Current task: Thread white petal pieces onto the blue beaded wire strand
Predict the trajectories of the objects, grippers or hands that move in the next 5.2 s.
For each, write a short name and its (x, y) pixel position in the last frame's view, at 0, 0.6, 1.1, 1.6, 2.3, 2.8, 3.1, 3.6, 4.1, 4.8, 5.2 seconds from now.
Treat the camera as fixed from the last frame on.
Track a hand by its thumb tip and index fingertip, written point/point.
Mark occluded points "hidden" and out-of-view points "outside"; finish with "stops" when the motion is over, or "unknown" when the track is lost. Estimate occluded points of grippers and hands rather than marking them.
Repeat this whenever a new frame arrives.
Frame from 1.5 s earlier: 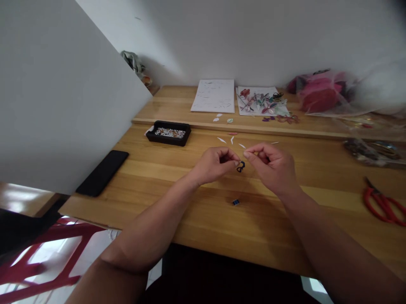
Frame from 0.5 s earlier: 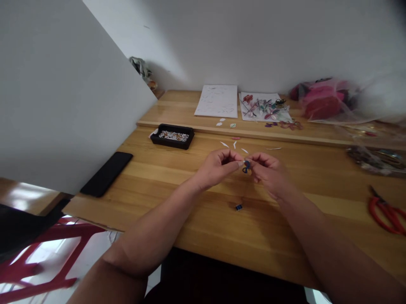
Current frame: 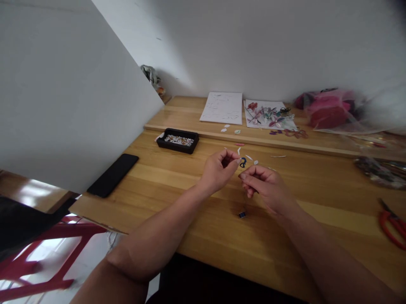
blue thread-wrapped wire strand: (243, 162) (249, 176) (252, 176) (243, 163) (244, 166) (250, 177) (252, 174) (242, 162) (249, 176) (254, 181) (248, 167)
left hand: (242, 159)/(238, 160) (249, 172)/(245, 174) (252, 173)/(247, 173) (244, 160)/(238, 161) (244, 163)/(240, 164) (251, 173)/(245, 174) (253, 173)/(246, 172) (241, 160)/(238, 161) (247, 173)/(246, 173) (256, 178)/(250, 178) (248, 163)/(242, 165)
right hand: (239, 175)/(245, 180) (255, 165)/(255, 167) (250, 165)/(252, 168) (240, 176)/(246, 180) (253, 168)/(252, 171) (255, 165)/(254, 166) (250, 166)/(253, 169) (237, 176)/(242, 181) (252, 168)/(255, 173) (251, 164)/(254, 168) (242, 173)/(247, 178)

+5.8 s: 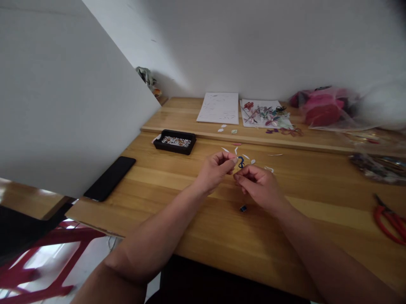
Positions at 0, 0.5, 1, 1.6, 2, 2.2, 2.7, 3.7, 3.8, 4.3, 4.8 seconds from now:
blue thread-wrapped wire strand: (241, 162) (242, 171) (246, 169) (242, 168) (249, 174) (245, 166) (241, 162) (249, 171) (248, 171) (240, 161) (243, 165)
left hand: (240, 158)/(235, 161) (239, 168)/(238, 168) (247, 166)/(241, 167) (242, 164)/(237, 166) (250, 172)/(244, 173) (244, 162)/(239, 164) (239, 158)/(235, 161) (249, 167)/(245, 169) (249, 167)/(245, 169) (239, 157)/(235, 159) (243, 163)/(240, 163)
right hand: (235, 175)/(238, 181) (248, 169)/(248, 171) (243, 167)/(249, 171) (247, 168)/(249, 172) (246, 165)/(248, 167) (240, 170)/(246, 175) (234, 173)/(239, 180) (241, 168)/(247, 173) (241, 168)/(246, 174) (247, 163)/(245, 163) (243, 164)/(246, 164)

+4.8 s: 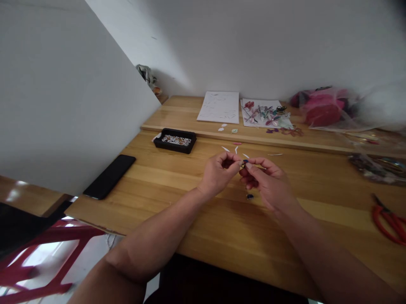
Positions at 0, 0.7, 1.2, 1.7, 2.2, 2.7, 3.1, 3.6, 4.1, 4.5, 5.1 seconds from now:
blue thread-wrapped wire strand: (244, 164) (245, 161) (245, 163) (243, 163) (244, 164) (245, 166) (245, 165) (247, 167) (246, 166) (245, 165) (232, 149)
left hand: (243, 162)/(240, 163) (244, 158)/(239, 161) (245, 161)/(241, 163) (243, 160)/(238, 162) (245, 163)/(242, 164) (244, 164)/(241, 165) (244, 163)/(241, 165) (246, 164)/(242, 166) (245, 163)/(241, 165) (244, 163)/(240, 165) (229, 148)/(226, 151)
right hand: (244, 164)/(247, 163) (246, 167)/(242, 166) (246, 169)/(246, 166) (248, 162)/(250, 164) (246, 164)/(248, 166) (244, 164)/(248, 168) (245, 165)/(250, 169) (249, 162)/(244, 164) (247, 167)/(247, 163) (247, 166)/(246, 162) (236, 197)/(237, 195)

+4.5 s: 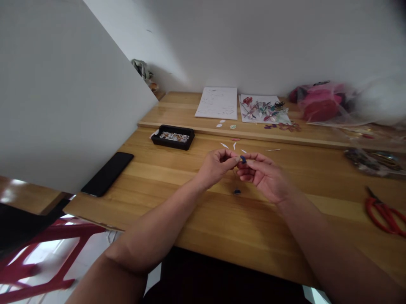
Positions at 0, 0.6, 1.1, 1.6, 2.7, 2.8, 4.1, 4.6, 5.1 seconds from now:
blue thread-wrapped wire strand: (243, 160) (230, 144) (221, 138) (221, 139) (220, 135) (222, 138) (242, 155) (243, 160) (243, 162)
small blue thread spool: (237, 192) (241, 187) (255, 177) (261, 172) (286, 181) (293, 184) (287, 183) stops
left hand: (242, 157)/(238, 160) (227, 143)/(224, 146) (219, 138)/(217, 142) (219, 138)/(217, 141) (218, 135)/(214, 139) (222, 137)/(218, 142) (241, 153)/(237, 155) (243, 158)/(241, 160) (244, 160)/(240, 162)
right hand: (245, 161)/(244, 157) (234, 192)/(235, 190) (247, 181)/(248, 183) (254, 174)/(253, 177) (280, 182)/(277, 183) (287, 183)/(283, 181) (238, 162)/(241, 156) (243, 158)/(246, 161) (244, 159)/(247, 162)

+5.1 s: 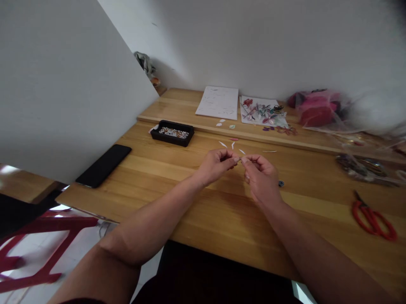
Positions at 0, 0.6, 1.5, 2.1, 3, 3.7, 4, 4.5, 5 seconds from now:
blue thread-wrapped wire strand: (240, 160) (240, 160) (242, 161) (240, 162) (238, 163) (248, 155) (249, 156) (250, 160) (250, 160)
left hand: (241, 159)/(237, 161) (242, 159)/(237, 161) (243, 160)/(238, 162) (239, 160)/(234, 163) (237, 161)/(232, 164) (244, 156)/(238, 157) (247, 161)/(241, 152) (246, 160)/(241, 154) (245, 160)/(239, 157)
right hand: (242, 157)/(244, 161) (241, 158)/(242, 160) (242, 159)/(245, 164) (240, 159)/(241, 164) (238, 161)/(240, 165) (248, 161)/(248, 158) (252, 162)/(251, 159) (251, 171)/(249, 165) (250, 171)/(247, 165)

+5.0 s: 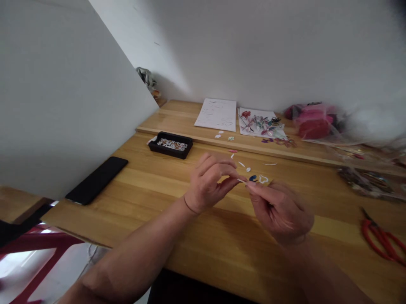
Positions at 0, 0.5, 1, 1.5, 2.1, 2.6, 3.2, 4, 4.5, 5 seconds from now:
right hand: (251, 190)/(247, 185) (249, 177)/(248, 179) (245, 177)/(248, 177) (246, 178)/(249, 181) (247, 178)/(249, 180) (247, 178)/(252, 182) (247, 179)/(250, 183) (248, 181)/(252, 185) (246, 180)/(250, 185) (244, 180)/(247, 183)

